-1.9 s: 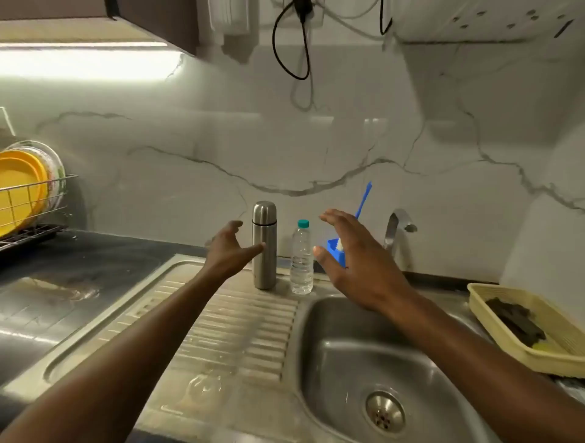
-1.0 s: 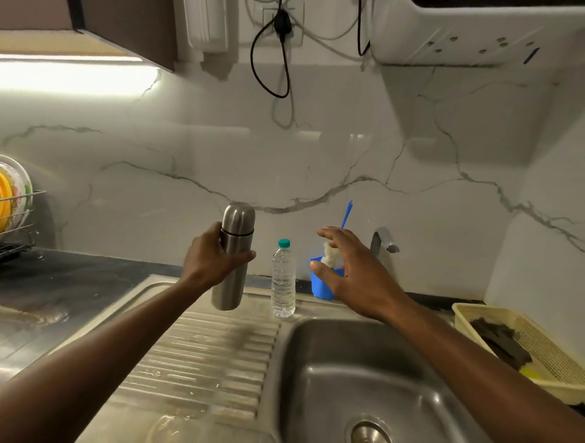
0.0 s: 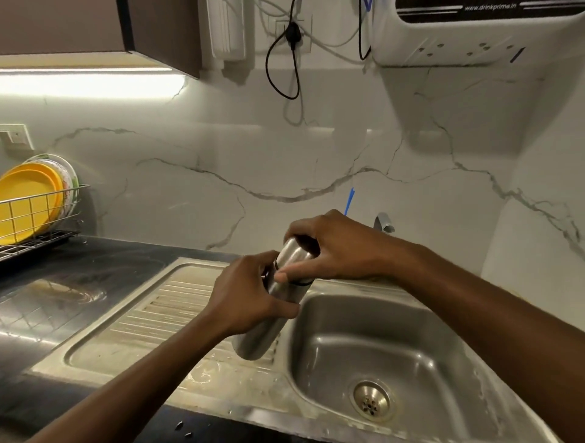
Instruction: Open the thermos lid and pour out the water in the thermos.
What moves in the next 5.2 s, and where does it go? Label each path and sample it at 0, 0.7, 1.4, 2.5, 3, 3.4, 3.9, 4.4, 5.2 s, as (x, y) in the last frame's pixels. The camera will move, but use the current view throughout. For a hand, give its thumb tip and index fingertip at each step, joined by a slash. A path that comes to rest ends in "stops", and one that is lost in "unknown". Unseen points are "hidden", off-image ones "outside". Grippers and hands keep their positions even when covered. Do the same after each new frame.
stainless steel thermos body: (271, 312) (268, 321) (242, 314) (211, 321) (236, 320) (256, 321) (252, 327) (251, 326) (215, 317)
steel thermos cup lid: (297, 258) (298, 268) (279, 254) (269, 302) (266, 297) stops
black thermos stopper: hidden hidden hidden (231, 263) (257, 258) (282, 254) (280, 262) (277, 261) (273, 243)
left hand: (301, 303)/(284, 276) (300, 312)/(288, 274) (273, 306)/(260, 270) (239, 309)/(226, 283) (267, 305)/(249, 277) (290, 308)/(269, 275) (285, 317)/(271, 287) (284, 316)/(267, 289) (242, 312)/(230, 286)
right hand: (279, 274)/(290, 253) (310, 285)/(279, 258) (297, 262)/(260, 254) (278, 311)/(261, 285) (243, 234)/(253, 249) (255, 256)/(284, 259) (275, 278)/(259, 254) (272, 280)/(253, 245) (287, 256)/(262, 232)

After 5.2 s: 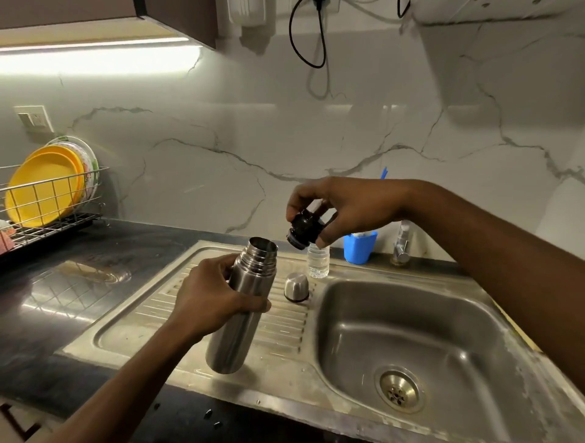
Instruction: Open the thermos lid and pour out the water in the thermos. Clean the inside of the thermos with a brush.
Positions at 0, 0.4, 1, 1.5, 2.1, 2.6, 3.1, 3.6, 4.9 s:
stainless steel thermos body: (242, 308) (216, 304) (243, 296) (311, 281) (320, 275) (319, 266) (317, 258) (327, 247) (365, 300)
black thermos stopper: (304, 229) (284, 294) (281, 308) stops
left hand: (271, 303)/(257, 275) (244, 300)/(233, 266) (277, 298)/(262, 254) (334, 292)/(339, 261) (342, 283)/(356, 262) (330, 279)/(350, 261) (335, 277)/(353, 259) (342, 273)/(367, 253) (387, 308)/(367, 273)
right hand: (320, 244)/(291, 217) (290, 305)/(271, 288) (309, 310)/(291, 279) (428, 321)/(423, 318) (441, 323)/(436, 323) (435, 326)/(431, 325) (436, 324)/(431, 323) (433, 324)/(427, 322) (380, 222)/(388, 224)

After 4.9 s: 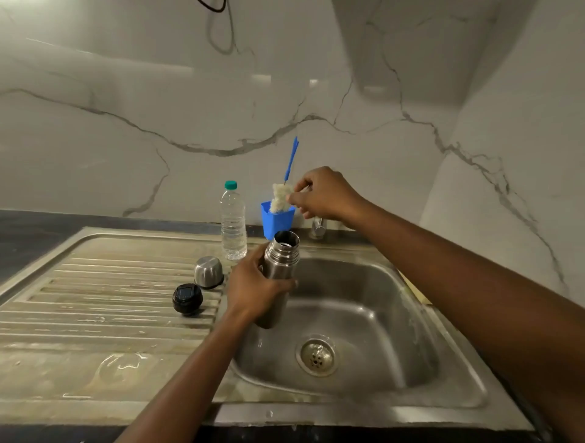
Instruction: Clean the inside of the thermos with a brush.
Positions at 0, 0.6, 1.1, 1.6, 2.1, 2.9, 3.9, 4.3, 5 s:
stainless steel thermos body: (277, 279) (266, 278) (267, 281) (265, 282) (267, 285) (281, 292) (289, 290) (292, 290) (287, 286)
blue and white bottle brush: (284, 185) (284, 173) (292, 159) (312, 152) (351, 164) (307, 202) (301, 248) stops
left hand: (298, 284)/(280, 250) (285, 277)/(267, 251) (288, 280)/(269, 252) (287, 280)/(267, 253) (292, 278)/(270, 252) (305, 289)/(286, 252) (311, 290)/(291, 255) (314, 291)/(293, 256) (311, 287)/(288, 252)
right hand: (290, 196)/(298, 198) (283, 166)/(289, 169) (294, 146)/(300, 154) (317, 138)/(317, 151) (358, 142)/(354, 159) (301, 192)/(307, 205) (295, 225)/(303, 241) (295, 227)/(314, 243) (294, 225)/(312, 241)

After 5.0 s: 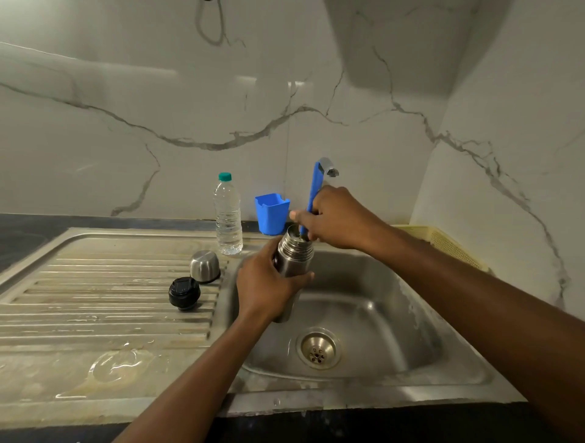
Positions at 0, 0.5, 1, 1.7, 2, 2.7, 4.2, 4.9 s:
blue and white bottle brush: (301, 237) (303, 232) (310, 226) (304, 229) (300, 236) (302, 234) (312, 218) (309, 235)
right hand: (294, 210)/(312, 226) (300, 208)/(305, 228) (306, 203)/(309, 220) (304, 203)/(308, 222) (297, 212)/(304, 232) (295, 212)/(305, 229) (304, 186)/(318, 209) (303, 211)/(315, 231)

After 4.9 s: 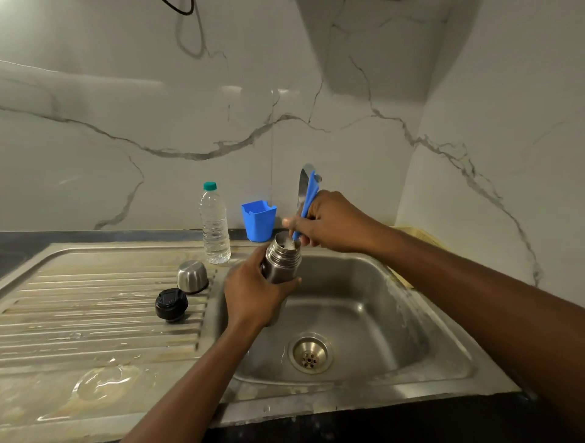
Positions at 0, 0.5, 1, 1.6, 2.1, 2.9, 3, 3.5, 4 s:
blue and white bottle brush: (293, 241) (289, 233) (293, 228) (291, 249) (293, 243) (292, 235) (288, 242) (286, 231) (289, 221)
right hand: (287, 218)/(300, 236) (284, 206)/(292, 225) (293, 201)/(292, 216) (289, 230)/(291, 240) (293, 225)/(293, 235) (289, 212)/(295, 230) (285, 218)/(293, 234) (283, 205)/(293, 224) (285, 190)/(295, 211)

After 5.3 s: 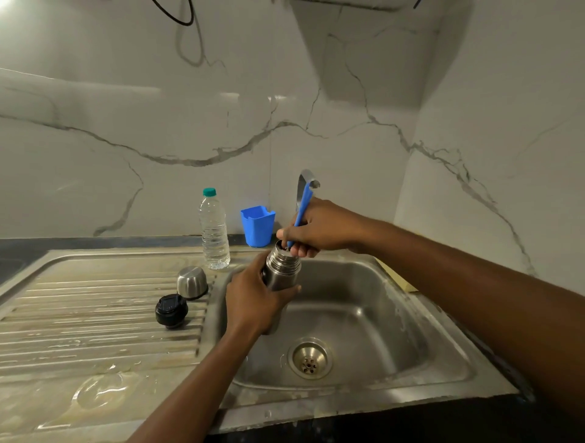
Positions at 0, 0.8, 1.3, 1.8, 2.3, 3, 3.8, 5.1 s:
stainless steel thermos body: (276, 287) (273, 295) (277, 296) (274, 304) (277, 285) (281, 281) (284, 281) (266, 263)
blue and white bottle brush: (288, 248) (321, 201) (332, 195) (327, 194) (373, 161) (334, 254) (345, 255) (347, 260)
left hand: (300, 287)/(278, 254) (294, 300)/(276, 262) (297, 301)/(281, 265) (292, 309)/(281, 275) (286, 277)/(265, 262) (271, 260)/(262, 254) (277, 264)/(263, 254) (253, 251)/(241, 244)
right hand: (283, 231)/(291, 245) (325, 177)/(324, 189) (337, 175)/(334, 186) (331, 172)/(329, 182) (397, 139)/(384, 150) (355, 257)/(344, 253) (368, 257)/(357, 253) (367, 261)/(358, 260)

